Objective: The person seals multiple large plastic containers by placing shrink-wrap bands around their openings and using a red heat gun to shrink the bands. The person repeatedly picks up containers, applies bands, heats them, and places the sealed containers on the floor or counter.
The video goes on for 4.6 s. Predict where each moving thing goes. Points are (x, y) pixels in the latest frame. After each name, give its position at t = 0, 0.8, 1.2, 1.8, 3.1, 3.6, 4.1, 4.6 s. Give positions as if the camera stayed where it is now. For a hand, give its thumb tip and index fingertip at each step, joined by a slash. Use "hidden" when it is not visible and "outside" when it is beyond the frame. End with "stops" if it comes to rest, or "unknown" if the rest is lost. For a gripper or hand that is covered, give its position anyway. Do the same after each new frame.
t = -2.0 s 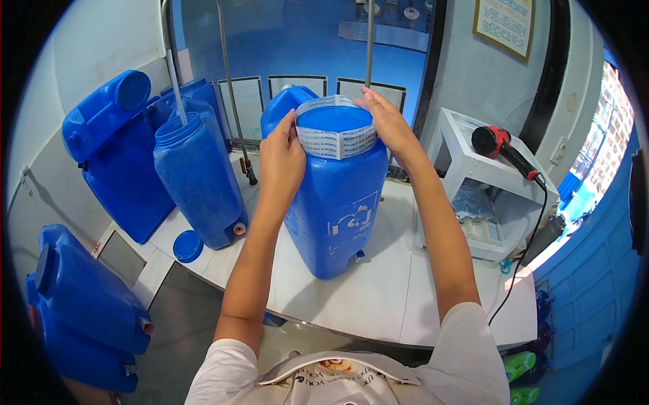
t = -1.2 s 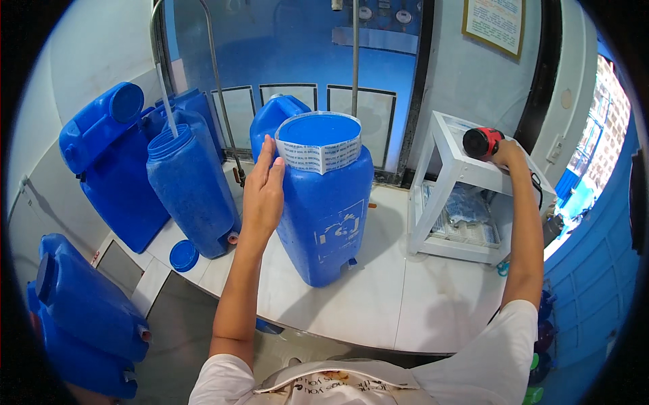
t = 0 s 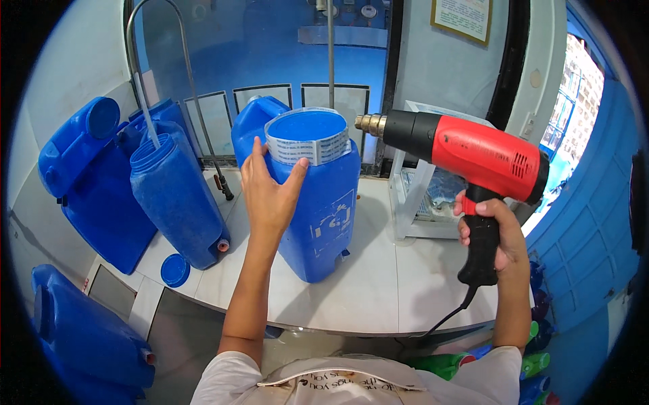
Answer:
blue water container with worn white print: (309, 200) (307, 199) (305, 200) (309, 201) (296, 198) (304, 197) stops
red and black heat gun: (477, 157) (370, 58) (459, 128) (464, 212) (463, 251) (459, 125) (369, 50) (504, 150)
left hand: (303, 163)/(253, 142) (313, 164)/(255, 142) (298, 170)/(252, 142) (280, 175)/(251, 143) (254, 155)/(270, 132) (238, 160)/(248, 139) (202, 175)/(208, 155) (242, 126)/(248, 122)
right hand: (480, 205)/(462, 197) (406, 113)/(405, 126) (484, 209)/(464, 197) (454, 259)/(440, 244) (433, 304)/(434, 276) (472, 160)/(453, 166) (403, 90)/(396, 97) (516, 207)/(500, 172)

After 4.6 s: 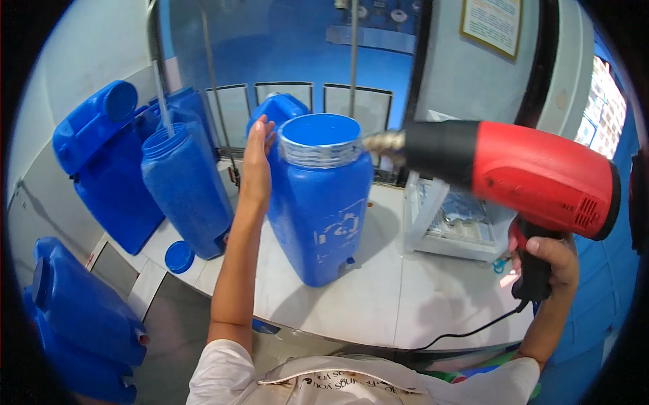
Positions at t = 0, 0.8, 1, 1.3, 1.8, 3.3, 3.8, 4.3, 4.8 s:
blue water container with worn white print: (316, 202) (319, 199) (320, 193) (318, 191) (326, 200) (324, 403) outside outside outside
large printed shrink-wrap band: (319, 154) (319, 154) (319, 154) (310, 140) hidden outside outside outside outside
red and black heat gun: (527, 177) (483, 144) stops
left hand: (257, 122)/(266, 117) (289, 101)/(303, 112) (235, 112)/(254, 106) (248, 120)/(249, 103) (310, 102)/(314, 90) outside outside outside outside
right hand: (532, 241)/(520, 201) (497, 150)/(502, 126) (461, 190)/(461, 177) (358, 247)/(362, 250) (358, 219)/(347, 228) outside outside outside outside

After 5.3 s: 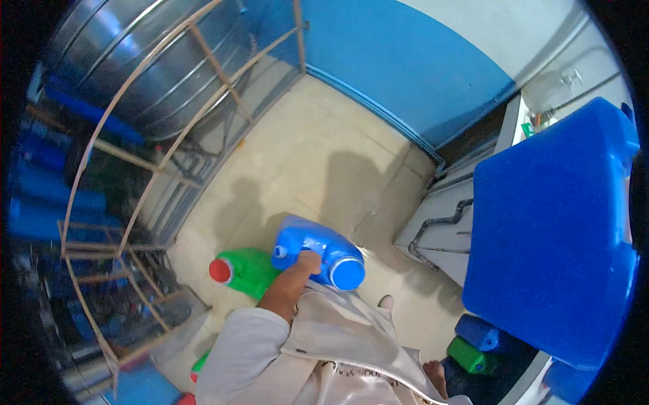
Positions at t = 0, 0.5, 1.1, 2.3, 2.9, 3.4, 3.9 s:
blue water container with worn white print: (316, 251) (264, 238) (326, 282) hidden hidden hidden hidden
large printed shrink-wrap band: (347, 265) (278, 237) (327, 273) hidden hidden hidden hidden
dark blue screw lid: hidden hidden hidden (559, 385) outside hidden hidden
left hand: (315, 271)/(313, 266) (254, 243)/(249, 238) (383, 151)/(386, 145) unknown
right hand: (435, 360)/(431, 363) (422, 364)/(417, 365) (418, 349)/(414, 347) unknown

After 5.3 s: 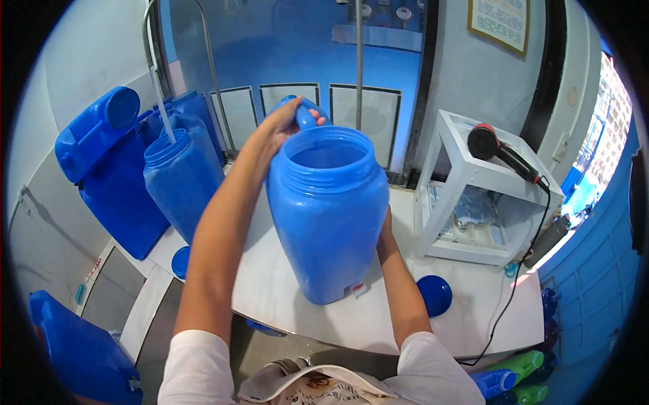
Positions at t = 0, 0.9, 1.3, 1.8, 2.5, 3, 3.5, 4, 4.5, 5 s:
light blue water container with handle: (327, 213) (338, 201) (339, 202) (291, 216) (302, 240) stops
left hand: (297, 95)/(313, 111) (290, 91)/(309, 107) (269, 151)/(286, 152) (214, 264)/(225, 252) (213, 312)/(211, 296) (256, 366)/(223, 347) (279, 354)/(263, 329) (345, 332)/(347, 306) (411, 295)/(422, 269) (462, 251)/(465, 242)
right hand: (381, 200)/(368, 201) (444, 268)/(441, 267) (379, 248)/(389, 230) (373, 201)/(362, 201) (500, 232)/(499, 229) (489, 215)/(487, 211) (471, 204)/(474, 200) (465, 206)/(467, 205) (475, 202)/(477, 205) (487, 211)/(488, 208)

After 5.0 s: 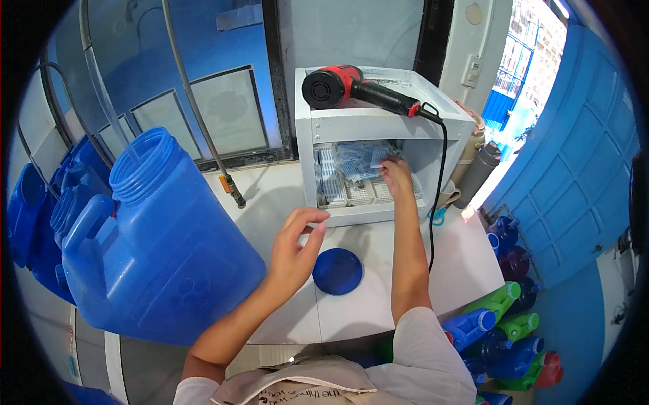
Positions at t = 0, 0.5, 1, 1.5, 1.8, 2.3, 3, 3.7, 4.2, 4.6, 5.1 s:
red and black heat gun: (341, 87) (341, 87) (344, 87) (391, 49) (483, 91) outside outside hidden hidden (104, 384) (386, 60)
light blue water container with handle: (162, 258) (162, 258) (162, 258) (162, 258) (162, 258) (162, 258) (166, 280) (171, 282) (168, 282) (156, 283) (162, 259)
small printed shrink-wrap band: (379, 159) (327, 206) (89, 346) (62, 289) (58, 282) (57, 291) (62, 283) stops
left hand: (319, 227)/(322, 216) (325, 216)/(320, 202) (102, 339)/(93, 339) (61, 274)/(66, 265) (66, 271)/(65, 255) (58, 272)/(62, 265) (83, 280)/(54, 251) (89, 282)/(58, 269) (92, 301)/(53, 273) (66, 298)/(52, 267) (91, 316)/(72, 295)
right hand: (377, 162)/(378, 158) (348, 216)/(345, 203) (376, 101)/(382, 85) (390, 75)/(403, 75) (469, 140)/(470, 135) outside outside unknown

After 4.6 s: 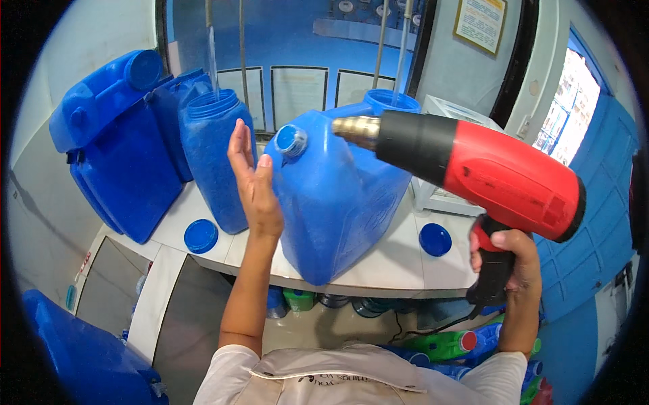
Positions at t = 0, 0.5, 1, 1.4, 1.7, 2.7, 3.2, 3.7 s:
red and black heat gun: (497, 177) (503, 113) (471, 119) (480, 120) (480, 120) (513, 128) (464, 228) (436, 227)
light blue water container with handle: (340, 197) (355, 178) (330, 186) (326, 172) (331, 166) stops
left hand: (269, 158)/(244, 124) (287, 194)/(246, 169) (322, 260)/(277, 254) (263, 218)/(248, 208) (260, 159)/(263, 161) (371, 229)/(364, 226) (364, 228)/(362, 223) (361, 232)/(362, 226)
right hand: (504, 235)/(482, 210) (502, 130)/(505, 127) (473, 116)/(475, 102) (403, 160)/(388, 157) (389, 182)/(396, 175) (506, 146)/(506, 149) (464, 253)/(459, 248) (436, 249)/(431, 248)

